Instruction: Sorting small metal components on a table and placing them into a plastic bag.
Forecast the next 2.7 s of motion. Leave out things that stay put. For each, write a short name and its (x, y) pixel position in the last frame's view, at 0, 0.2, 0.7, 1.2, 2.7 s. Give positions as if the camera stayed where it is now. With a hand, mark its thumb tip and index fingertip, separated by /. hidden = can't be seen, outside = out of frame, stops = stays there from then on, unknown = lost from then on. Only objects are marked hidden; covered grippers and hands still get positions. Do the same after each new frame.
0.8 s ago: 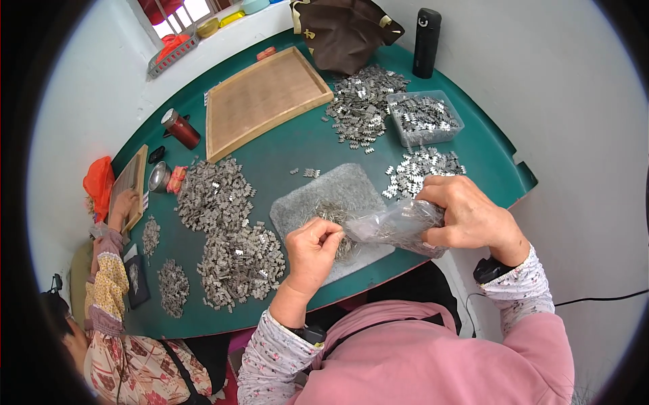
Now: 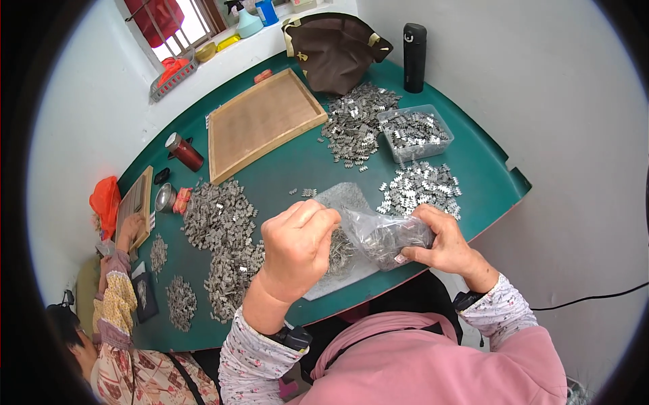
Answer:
clear plastic bag of metal pins: (390, 239) (395, 242) (385, 249) (490, 131) (451, 121)
left hand: (330, 223)/(333, 220) (337, 222)/(342, 220) (358, 243)/(366, 240) (268, 270)/(265, 257) (288, 261)/(288, 252)
right hand: (407, 253)/(410, 227) (403, 261)/(406, 234) (376, 245)/(376, 225) (482, 101)/(482, 110) (313, 196)/(314, 186)

